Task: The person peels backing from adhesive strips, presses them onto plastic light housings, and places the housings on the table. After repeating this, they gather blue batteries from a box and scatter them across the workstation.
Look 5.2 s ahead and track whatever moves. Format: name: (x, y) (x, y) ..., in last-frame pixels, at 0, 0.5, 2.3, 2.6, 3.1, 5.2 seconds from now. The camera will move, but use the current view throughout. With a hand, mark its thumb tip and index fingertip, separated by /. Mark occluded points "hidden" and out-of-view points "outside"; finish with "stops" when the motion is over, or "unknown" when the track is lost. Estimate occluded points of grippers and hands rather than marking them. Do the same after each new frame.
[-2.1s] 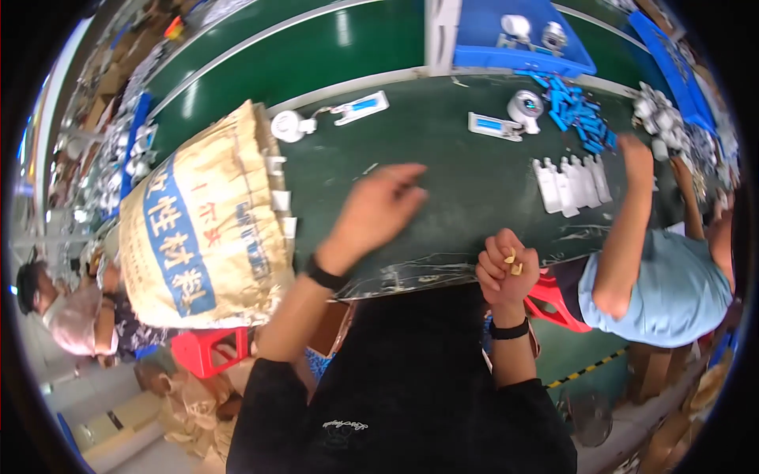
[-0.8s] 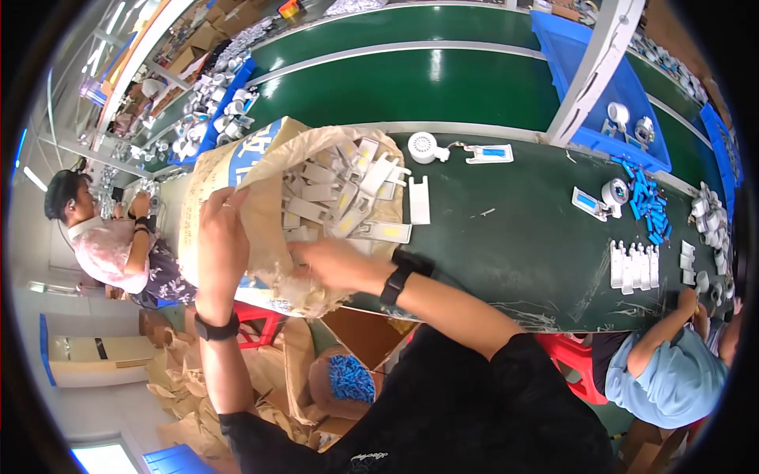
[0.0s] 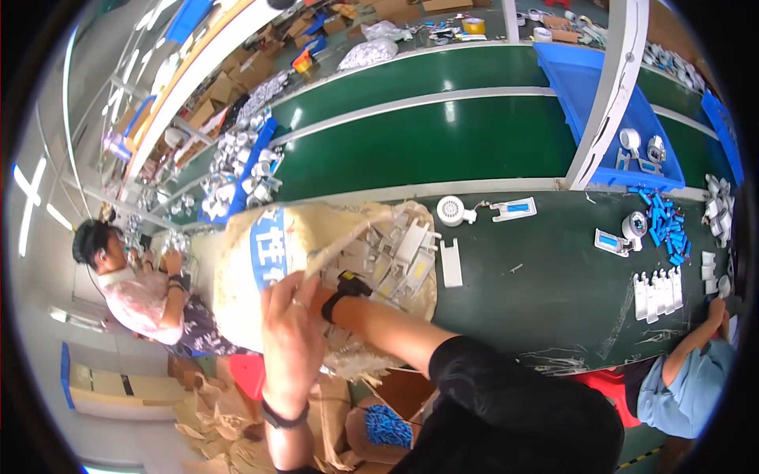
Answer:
large printed paper sack: (279, 255) (284, 249) (297, 293) (287, 291) (290, 296) (342, 279)
pile of white plastic housings: (397, 255) (399, 255) (431, 269) (428, 257) (461, 276) (468, 277)
left hand: (304, 307)/(317, 275) (302, 305)/(316, 271) (354, 325)/(366, 292) (338, 321)/(343, 287) (349, 330)/(358, 293) (552, 330)/(556, 302)
right hand: (294, 294)/(287, 287) (323, 289)/(317, 283) (443, 276)/(451, 243) (397, 307)/(401, 277) (341, 249)/(335, 213) (569, 337)/(572, 330)

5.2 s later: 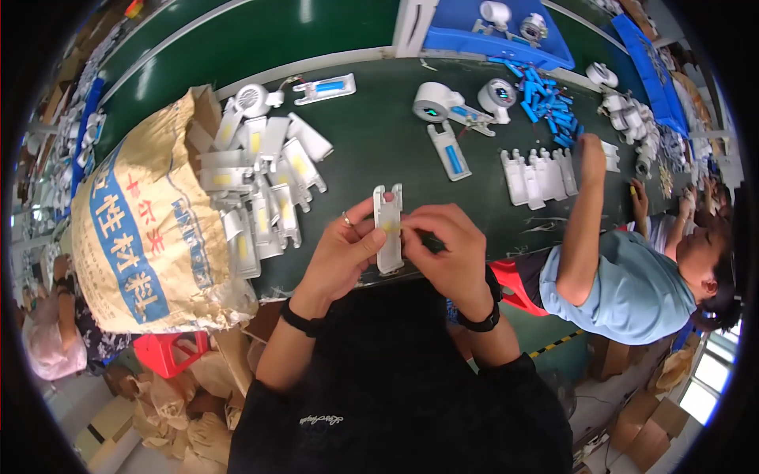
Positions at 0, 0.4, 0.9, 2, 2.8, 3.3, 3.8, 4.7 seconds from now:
white plastic housing: (388, 228) (523, 186) stops
white plastic housing: hidden hidden hidden (365, 210) (393, 220) (491, 195) (508, 187) (508, 187)
yellow adhesive backing strips: hidden (523, 227) (515, 256) hidden hidden (512, 231) (505, 275) (391, 246)
left hand: (382, 227)/(386, 191) (476, 239)/(452, 193) (489, 217)/(486, 178) (362, 216)/(367, 163) (383, 216)/(386, 177) (484, 203)/(472, 182) (430, 212)/(424, 172) (345, 217)/(344, 203)
right hand: (410, 234)/(409, 225) (526, 236)/(529, 234) (520, 254)/(523, 255) (387, 224)/(381, 231) (398, 242)/(396, 240) (515, 238)/(517, 236) (517, 263)/(506, 272) (377, 210)/(370, 221)

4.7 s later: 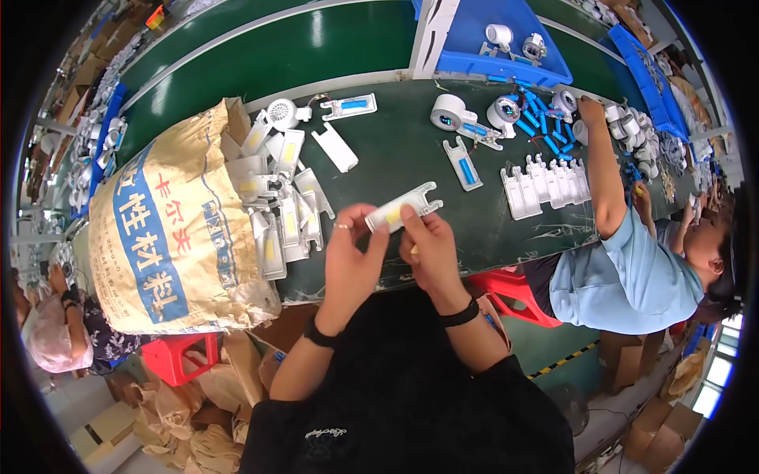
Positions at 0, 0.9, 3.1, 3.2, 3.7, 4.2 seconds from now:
white plastic housing: (402, 209) (390, 235) (508, 196) stops
white plastic housing: hidden hidden (305, 146) (327, 163) (399, 208) (408, 205)
yellow adhesive backing strips: (414, 249) hidden (395, 239) (402, 214) (420, 246) hidden
left hand: (373, 221)/(371, 209) (373, 224)/(389, 204) (311, 160)/(307, 137) (322, 182)/(334, 144) (403, 237)/(379, 166) (384, 202)/(392, 171)
right hand: (401, 216)/(395, 226) (405, 268)/(400, 258) (395, 210)/(380, 221) (402, 184)/(382, 188) (420, 214)/(405, 234) (425, 229)/(423, 217)

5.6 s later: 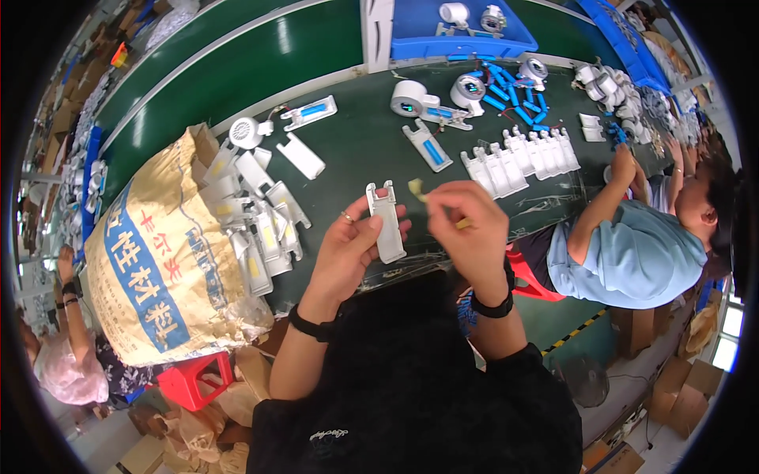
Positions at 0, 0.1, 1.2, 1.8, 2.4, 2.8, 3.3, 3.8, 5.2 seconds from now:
white plastic housing: (385, 222) (423, 209) (478, 182) stops
white plastic housing: (301, 156) (301, 156) (301, 156) (301, 156) (310, 163) (346, 243) (349, 245) (354, 247) (377, 250)
open fan head with wired battery housing: (461, 101) (461, 101) (450, 100) (367, 100) stops
yellow adhesive backing strips: (417, 188) (476, 190) hidden hidden hidden hidden hidden hidden hidden
left hand: (384, 214)/(390, 188) (414, 206)/(413, 184) (446, 122)/(460, 109) (245, 154)/(245, 139) (294, 171)/(308, 152) (294, 270)/(266, 233) (334, 253)/(336, 210) (345, 254)/(347, 214) (371, 257)/(372, 221)
right hand: (435, 208)/(434, 202) (479, 202)/(479, 198) (497, 252)/(498, 256) (398, 217)/(404, 250) (396, 224)/(380, 242) (346, 272)/(346, 289) (391, 265)/(384, 246) (370, 272)/(361, 264) (391, 264)/(391, 257)

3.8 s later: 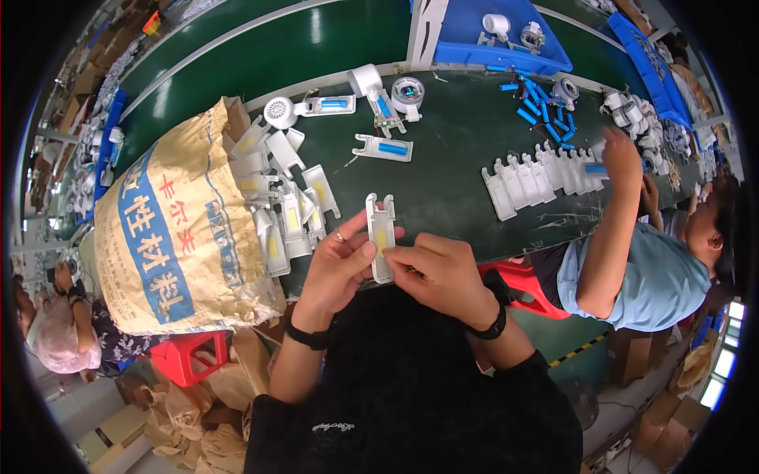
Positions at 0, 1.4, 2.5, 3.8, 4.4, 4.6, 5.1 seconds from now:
white plastic housing: (382, 238) (403, 244) (496, 195) stops
left hand: (373, 244)/(377, 205) (396, 251)/(400, 215) (457, 227)/(442, 200) (312, 310)/(309, 299) (350, 124)/(346, 117) (370, 117)/(363, 119) (368, 111)/(369, 113)
right hand: (395, 264)/(388, 255) (414, 260)/(416, 252) (537, 222)/(538, 219) (293, 319)/(292, 321) (408, 126)/(403, 114) (394, 131)/(388, 121) (395, 124)/(397, 112)

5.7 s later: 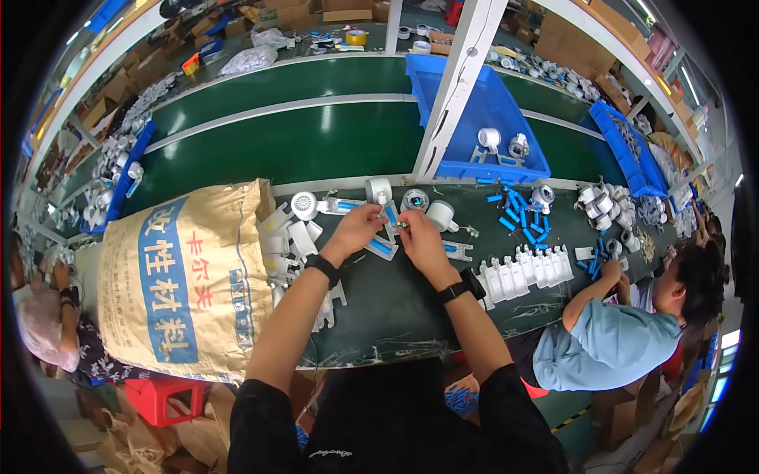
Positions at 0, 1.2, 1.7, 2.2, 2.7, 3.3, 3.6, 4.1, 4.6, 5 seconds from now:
white grille fan head with wired battery housing: (324, 206) (324, 206) (324, 206) (324, 206) (324, 206) (345, 212) (355, 215) (356, 214) (349, 215) (356, 214)
open fan head with wired battery housing: (408, 205) (408, 206) (412, 208) (398, 184) (370, 125) (356, 143) stops
white fan head with wired battery housing: (377, 204) (378, 202) (381, 204) (376, 174) (342, 120) (330, 140) stops
left hand: (382, 221)/(381, 212) (378, 223)/(380, 215) (381, 224)/(382, 215) (378, 140)/(377, 157) (325, 129)/(320, 140) (342, 197)/(341, 195) (353, 206)/(355, 197) (356, 203)/(354, 194) (345, 204)/(343, 197) (352, 202)/(350, 193)
right hand: (400, 230)/(403, 217) (398, 231)/(401, 223) (399, 232)/(402, 225) (391, 154)/(390, 160) (348, 145)/(348, 134) (468, 231)/(469, 216) (468, 240)/(476, 230) (471, 234)/(475, 228) (462, 232)/(467, 228) (457, 233)/(464, 229)

